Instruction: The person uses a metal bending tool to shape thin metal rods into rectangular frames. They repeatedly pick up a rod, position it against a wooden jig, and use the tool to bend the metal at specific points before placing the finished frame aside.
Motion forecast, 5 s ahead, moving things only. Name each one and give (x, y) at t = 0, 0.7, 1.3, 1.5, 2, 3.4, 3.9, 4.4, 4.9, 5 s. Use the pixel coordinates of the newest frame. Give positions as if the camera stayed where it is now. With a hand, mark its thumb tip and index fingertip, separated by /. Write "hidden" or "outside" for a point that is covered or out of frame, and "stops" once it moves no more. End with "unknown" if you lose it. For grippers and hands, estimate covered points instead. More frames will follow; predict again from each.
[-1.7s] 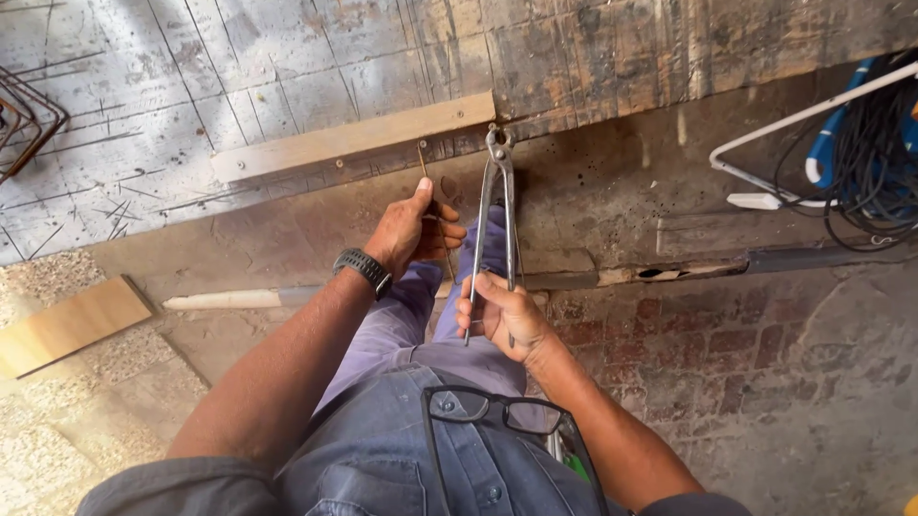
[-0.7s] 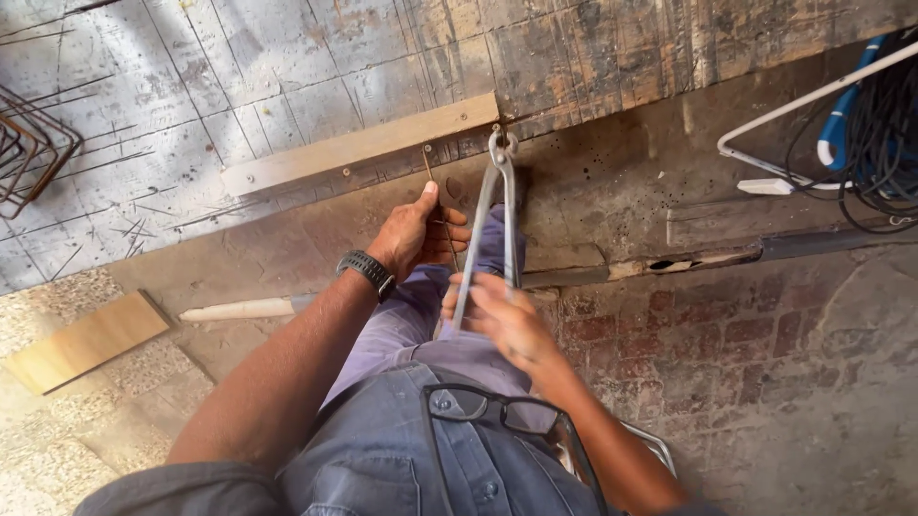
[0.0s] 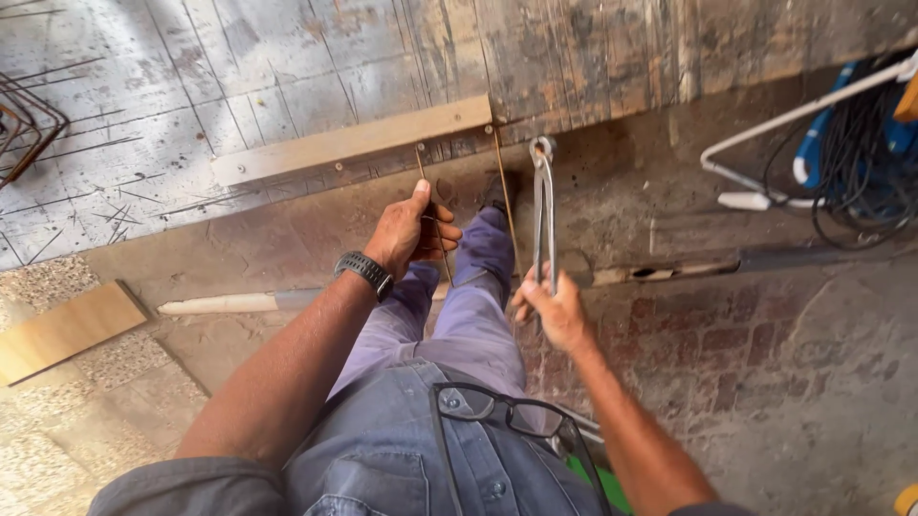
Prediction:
long-handled steel pincers: (544, 226) (616, 69) (477, 38) (476, 55) (544, 31) (580, 162) (529, 226) (483, 226) stops
thin metal rod bent into a rectangle: (466, 236) (516, 208) (422, 189) (428, 191) (428, 188) (430, 201) (423, 196) stops
left hand: (425, 183)/(450, 216) (390, 136)/(388, 127) (333, 185)/(365, 222) (338, 183)/(372, 222) (341, 181)/(381, 211) (336, 179)/(375, 224) (337, 179)/(378, 221) (334, 176)/(375, 219) stops
right hand: (526, 285)/(527, 281) (602, 233)/(604, 199) (524, 126)/(517, 112) (523, 127)/(521, 114) (562, 127)/(580, 117) (634, 191)/(646, 211) (531, 300)/(532, 298) (452, 292)/(452, 294) (449, 279)/(440, 287) (454, 277)/(438, 280)

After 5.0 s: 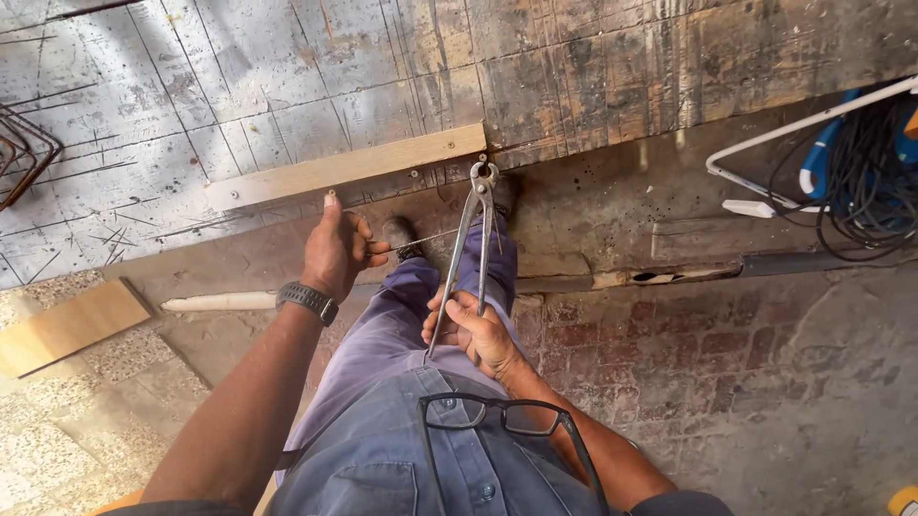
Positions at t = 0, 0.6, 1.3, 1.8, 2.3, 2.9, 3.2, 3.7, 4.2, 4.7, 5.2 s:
long-handled steel pincers: (472, 252) (543, 205) (542, 145) (542, 134) (571, 75) (477, 80) (500, 81) (480, 63) (500, 70) (593, 197) (593, 181)
thin metal rod bent into a rectangle: (413, 211) (420, 213) (420, 208) (419, 192) (439, 221) (470, 230) (475, 235) (465, 232) stops
left hand: (327, 197)/(371, 234) (343, 205)/(366, 225) (343, 202)/(360, 215) (335, 194)/(350, 202) (305, 283)/(397, 270) (436, 196)/(447, 215) (436, 187)/(452, 208) (420, 185)/(435, 208) stops
right hand: (446, 301)/(430, 302) (515, 248)/(515, 259) (506, 220)/(516, 216) (512, 193)/(519, 182) (547, 186)/(555, 159) (509, 154)/(510, 138) (520, 157)/(524, 137) (507, 150)/(508, 131) (526, 150)/(540, 134) (621, 209)/(596, 207) (618, 177)/(609, 210)

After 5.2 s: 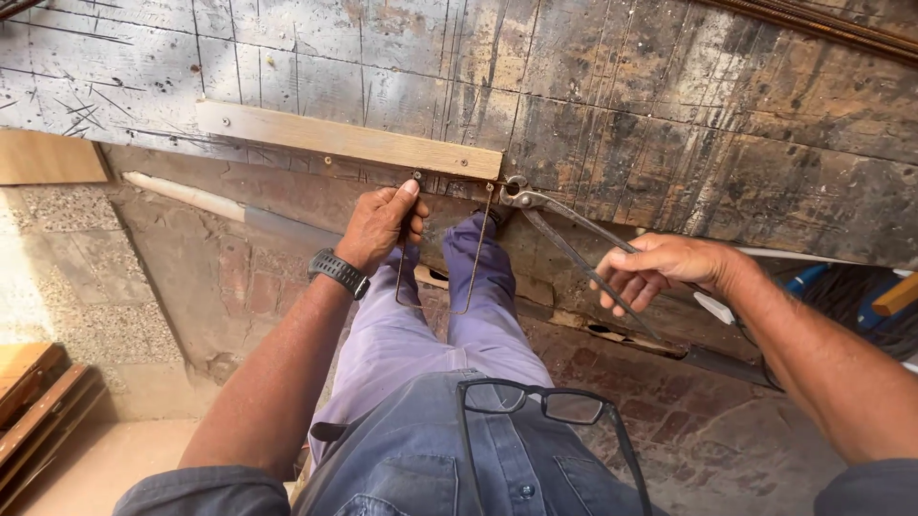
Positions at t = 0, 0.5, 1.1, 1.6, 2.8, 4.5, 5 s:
long-handled steel pincers: (588, 247) (556, 258) (468, 278) (437, 259) (514, 315) (536, 381) (555, 377)
thin metal rod bent into a rectangle: (443, 245) (442, 247) (445, 245) (446, 246) (442, 268) hidden hidden
left hand: (417, 181)/(425, 211) (419, 183)/(429, 212) (424, 180)/(436, 210) (428, 180)/(440, 211) (404, 320)/(404, 310) (235, 26)/(244, 30) outside
right hand: (612, 255)/(591, 279) (566, 314)/(573, 321) (423, 312)/(424, 316) (384, 274)/(382, 282) (511, 344)/(516, 341) (524, 413)/(523, 419) unknown

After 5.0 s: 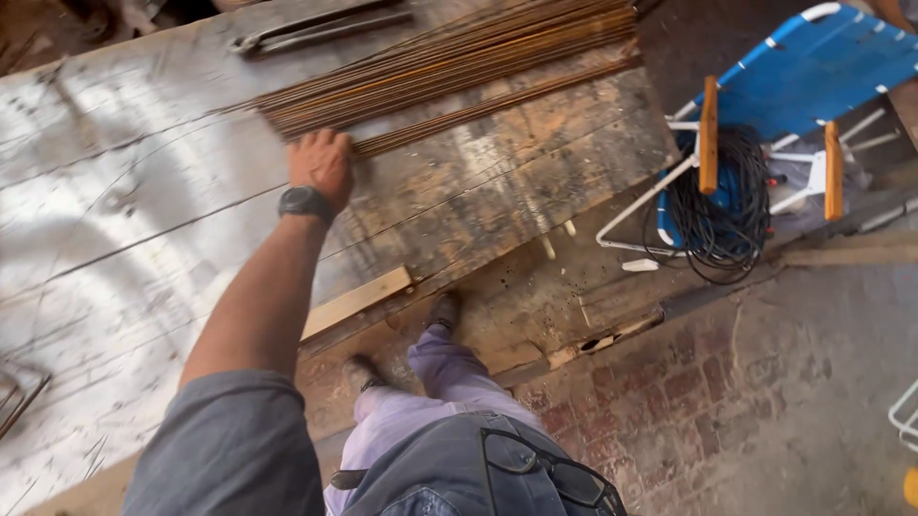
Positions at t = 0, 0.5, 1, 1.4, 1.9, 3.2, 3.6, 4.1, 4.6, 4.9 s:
long-handled steel pincers: (563, 391) (570, 370) (578, 344) (526, 349) (507, 369) (513, 349) (494, 312) (495, 284) (492, 288) (481, 313)
thin metal rod: hidden hidden (333, 225) (220, 370) (181, 386) (214, 392) (216, 388) (221, 393) (224, 397) (222, 388)
left hand: (347, 162)/(343, 150) (338, 165)/(340, 159) (243, 267)/(212, 303) (93, 441)/(73, 463) (64, 455)/(34, 461) (199, 394)/(170, 407) (194, 393)/(163, 408) (192, 400)/(162, 416) (184, 405)/(159, 417) (189, 398)/(160, 413)

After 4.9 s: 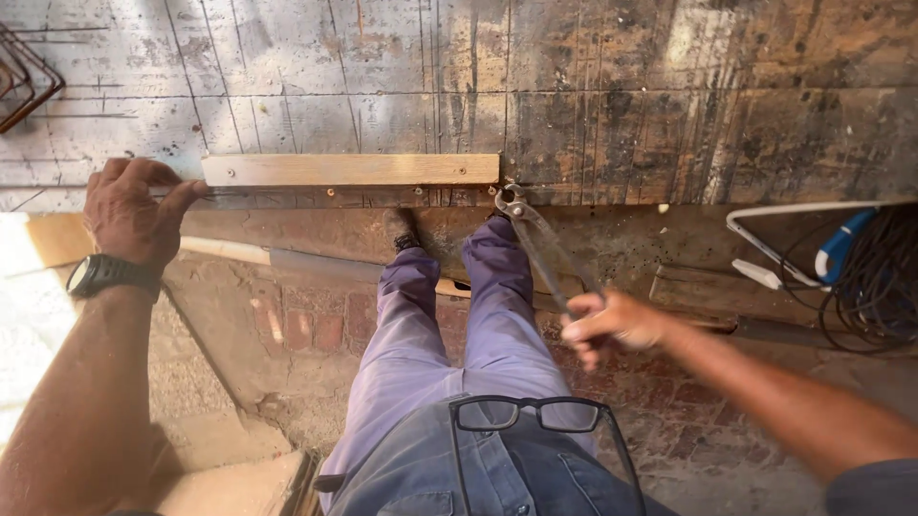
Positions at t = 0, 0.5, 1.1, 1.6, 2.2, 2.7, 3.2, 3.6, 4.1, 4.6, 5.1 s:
long-handled steel pincers: (552, 258) (454, 265) (474, 289) (540, 298) (614, 216) (680, 142) (666, 130) (604, 223) (598, 228) (567, 248) (491, 277)
thin metal rod: (244, 188) (244, 189) (230, 187) (225, 165) (432, 211) (480, 193) (526, 182) (536, 181) (528, 187) (493, 181) (461, 184)
left hand: (206, 184)/(173, 185) (208, 184)/(176, 185) (199, 186)/(167, 191) (201, 183)/(214, 191) (290, 231)/(321, 222) (300, 197)/(305, 201) (337, 189)/(349, 209) (331, 188)/(354, 210) (329, 189)/(349, 211) (330, 188)/(350, 212) (331, 185)/(358, 209)
right hand: (565, 336)/(569, 333) (391, 317)/(401, 319) (461, 329)/(438, 332) (499, 356)/(507, 321) (570, 295)/(581, 290) (674, 214)/(700, 206) (674, 194)/(690, 175) (644, 260)/(621, 251) (628, 245)/(615, 267) (590, 322)/(596, 314) (452, 338)/(459, 330)

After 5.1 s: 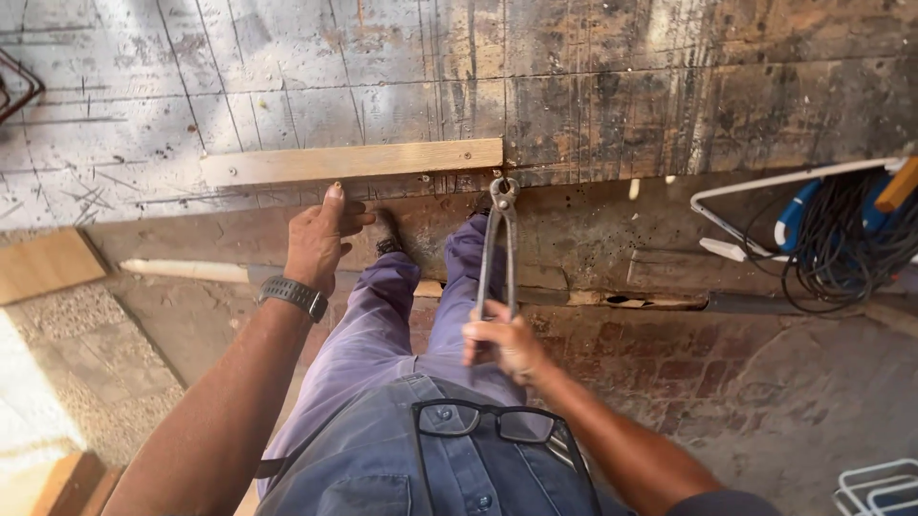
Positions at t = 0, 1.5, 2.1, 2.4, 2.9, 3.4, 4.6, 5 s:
long-handled steel pincers: (498, 267) (518, 284) (571, 290) (596, 192) (555, 98) (611, 192) (593, 214) (566, 238)
thin metal rod: (466, 176) (482, 176) (485, 179) (440, 208) (475, 174) (484, 178) (471, 183) (473, 180)
left hand: (339, 184)/(364, 208) (337, 191)/(365, 212) (307, 188)/(352, 229) (354, 241)/(393, 244) (422, 194)/(437, 203) (424, 194)/(435, 210) stops
right hand: (466, 329)/(471, 321) (491, 327)/(484, 322) (513, 308)/(514, 311) (559, 270)/(563, 271) (568, 167)/(573, 158) (637, 229)/(622, 219) (645, 246)/(656, 267) (620, 310)/(622, 305)

